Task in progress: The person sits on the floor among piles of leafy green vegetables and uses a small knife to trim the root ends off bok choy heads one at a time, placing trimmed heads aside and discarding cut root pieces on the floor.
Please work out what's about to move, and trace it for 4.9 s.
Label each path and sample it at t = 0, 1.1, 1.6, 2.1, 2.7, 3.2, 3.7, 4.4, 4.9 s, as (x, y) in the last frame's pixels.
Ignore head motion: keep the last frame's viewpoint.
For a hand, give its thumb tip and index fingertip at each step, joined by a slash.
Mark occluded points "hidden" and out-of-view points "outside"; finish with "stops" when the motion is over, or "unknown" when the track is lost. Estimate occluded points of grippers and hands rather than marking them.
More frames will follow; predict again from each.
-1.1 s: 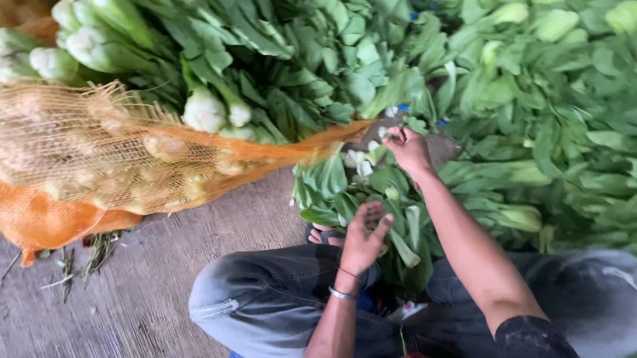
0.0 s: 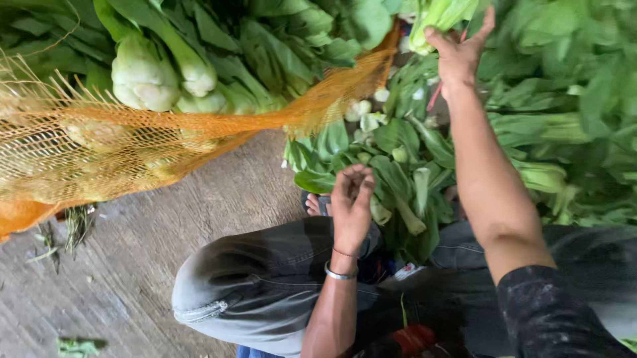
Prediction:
small red-handled knife: (443, 80) (413, 237) (412, 248) (411, 271) (446, 184) (452, 230) (532, 216) (404, 118) (305, 43)
bok choy head: (440, 18) (394, 211) (394, 224) (393, 238) (393, 229) (458, 171) hidden hidden hidden
slender bok choy head: (187, 58) (187, 58) (187, 58) (187, 58) (187, 58) (187, 58) (187, 58) (187, 58) (211, 29)
left hand: (372, 180)/(364, 169) (411, 224)/(393, 192) (418, 251)/(405, 217) (412, 275)/(405, 227) (407, 241)/(394, 208) (387, 200)/(364, 165) (390, 198)/(373, 167) (345, 161)/(339, 156) (344, 161)/(326, 154)
right hand: (425, 33)/(488, 2) (414, 247)/(432, 223) (419, 260)/(429, 238) (420, 280)/(435, 262) (440, 210)/(437, 190) (481, 186)/(467, 178) (580, 183)/(582, 162) (291, 57)/(301, 33) (271, 27)/(265, 24)

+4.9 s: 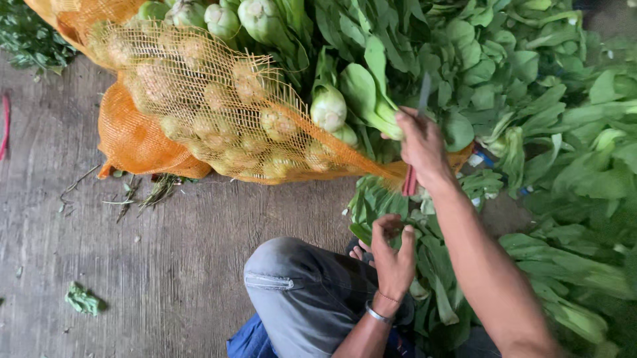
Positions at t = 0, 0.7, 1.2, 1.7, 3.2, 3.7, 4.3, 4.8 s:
small red-handled knife: (418, 134) (474, 298) (463, 307) (513, 269) (334, 91) (529, 258) (490, 267) (478, 275)
slender bok choy head: (378, 104) (450, 277) (452, 294) (453, 303) hidden hidden hidden hidden
large bok choy head: (327, 101) (327, 101) (327, 101) (327, 101) (324, 99) (456, 212) (431, 268) (449, 271)
left hand: (411, 228)/(397, 218) (457, 296)/(449, 261) (449, 307)/(452, 274) (451, 315)/(456, 284) (410, 248)/(406, 235) (449, 263)/(419, 234) (437, 277)/(434, 246) (459, 309)/(440, 239)
right hand: (401, 117)/(393, 114) (480, 311)/(496, 292) (470, 323)/(491, 311) (513, 284)/(523, 271) (311, 99)/(330, 101) (493, 203)/(473, 209) (497, 288)/(496, 268) (454, 287)/(474, 264)

